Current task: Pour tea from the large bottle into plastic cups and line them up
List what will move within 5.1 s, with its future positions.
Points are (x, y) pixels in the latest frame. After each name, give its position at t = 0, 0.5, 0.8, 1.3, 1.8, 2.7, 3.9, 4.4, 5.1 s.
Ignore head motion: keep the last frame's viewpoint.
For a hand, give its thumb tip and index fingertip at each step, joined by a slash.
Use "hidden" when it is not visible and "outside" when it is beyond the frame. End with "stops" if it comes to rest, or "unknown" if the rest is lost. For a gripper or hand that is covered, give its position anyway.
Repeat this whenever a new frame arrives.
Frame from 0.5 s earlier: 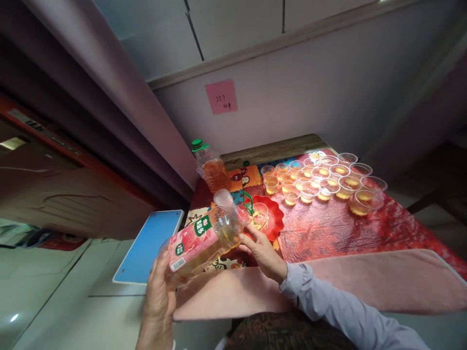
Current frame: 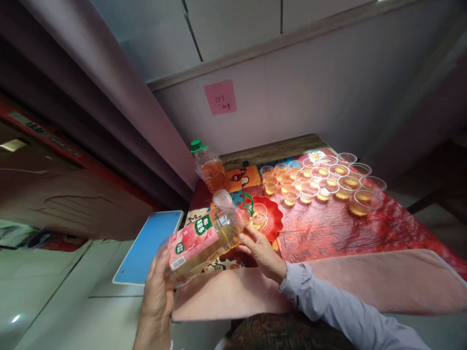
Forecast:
right hand: (237, 234)/(233, 222) (238, 233)/(234, 223) (238, 233)/(234, 223) (238, 234)/(234, 223) (238, 233)/(234, 223) (238, 235)/(233, 223) (238, 234)/(234, 223) (238, 233)/(235, 223) (228, 243)/(231, 218)

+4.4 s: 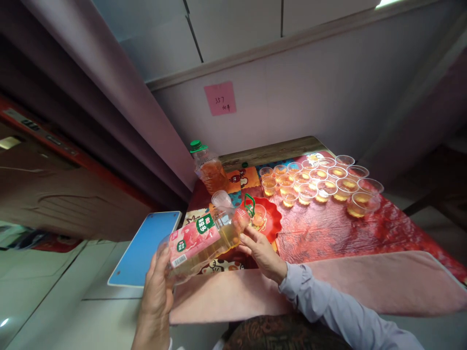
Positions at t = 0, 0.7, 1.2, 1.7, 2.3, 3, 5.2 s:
large open tea bottle with pink label and green handle: (205, 241) (208, 238) (200, 241) (200, 240) (200, 238) (195, 237) hidden
clear plastic cup: (258, 216) (258, 216) (258, 216) (258, 216) (257, 218) (279, 209) hidden
left hand: (171, 245)/(171, 239) (178, 256)/(193, 245) (177, 256)/(188, 244) (176, 257)/(187, 245) (176, 257)/(187, 242) (175, 260)/(183, 239) unknown
right hand: (238, 234)/(234, 224) (228, 244)/(230, 219) (221, 269)/(214, 236) (258, 220)/(260, 200) (255, 220)/(256, 200) (273, 213)/(276, 190) (286, 200)/(285, 196)

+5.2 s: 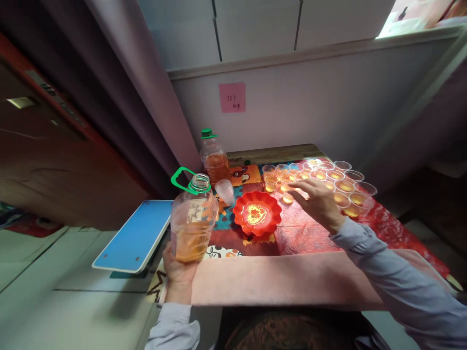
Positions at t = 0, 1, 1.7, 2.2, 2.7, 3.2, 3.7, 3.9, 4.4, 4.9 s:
large open tea bottle with pink label and green handle: hidden (196, 222) (195, 223) (194, 222) (194, 223) (200, 223) (207, 224) (205, 228) (200, 231) (204, 226)
clear plastic cup: hidden (228, 189) (224, 189) (226, 173) (257, 209) stops
right hand: (289, 190)/(287, 187) (228, 192)/(228, 193) (227, 190)/(224, 192) (229, 180)/(228, 180) (261, 211)/(259, 211) (255, 209)/(256, 197) (233, 226)/(236, 203) (233, 231)/(236, 207) (239, 230)/(234, 211) (245, 226)/(239, 209)

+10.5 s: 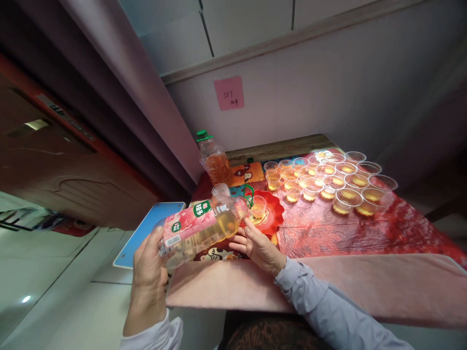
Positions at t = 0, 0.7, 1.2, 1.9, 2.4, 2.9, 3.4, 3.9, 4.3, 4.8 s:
clear plastic cup: (258, 208) (258, 208) (258, 208) (258, 208) (256, 208) (257, 208) (256, 207) (310, 196) (324, 200) (325, 202)
left hand: (165, 227)/(166, 228) (165, 227)/(166, 228) (165, 226)/(166, 228) (176, 239)/(184, 232) (172, 244)/(184, 235) (172, 245)/(184, 234) stops
right hand: (243, 228)/(239, 211) (243, 228)/(239, 212) (242, 228)/(240, 211) (234, 241)/(233, 211) (256, 210)/(256, 199) (254, 213)/(256, 196) (252, 211)/(253, 189) (300, 199)/(305, 176) (317, 201)/(323, 180) (318, 203)/(325, 181)

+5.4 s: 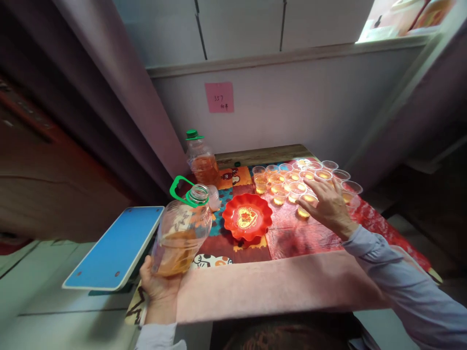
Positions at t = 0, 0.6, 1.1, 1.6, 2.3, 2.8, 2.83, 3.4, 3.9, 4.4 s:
clear plastic cup: hidden (212, 199) (213, 196) (233, 192) (248, 216) stops
right hand: (296, 199)/(300, 183) (214, 199)/(211, 196) (213, 198)/(213, 197) (235, 198)/(237, 198) (250, 219)/(251, 200) (243, 217)/(251, 191) (243, 216)/(252, 191) (220, 242)/(223, 209) (224, 240)/(224, 211) (225, 237)/(224, 212)

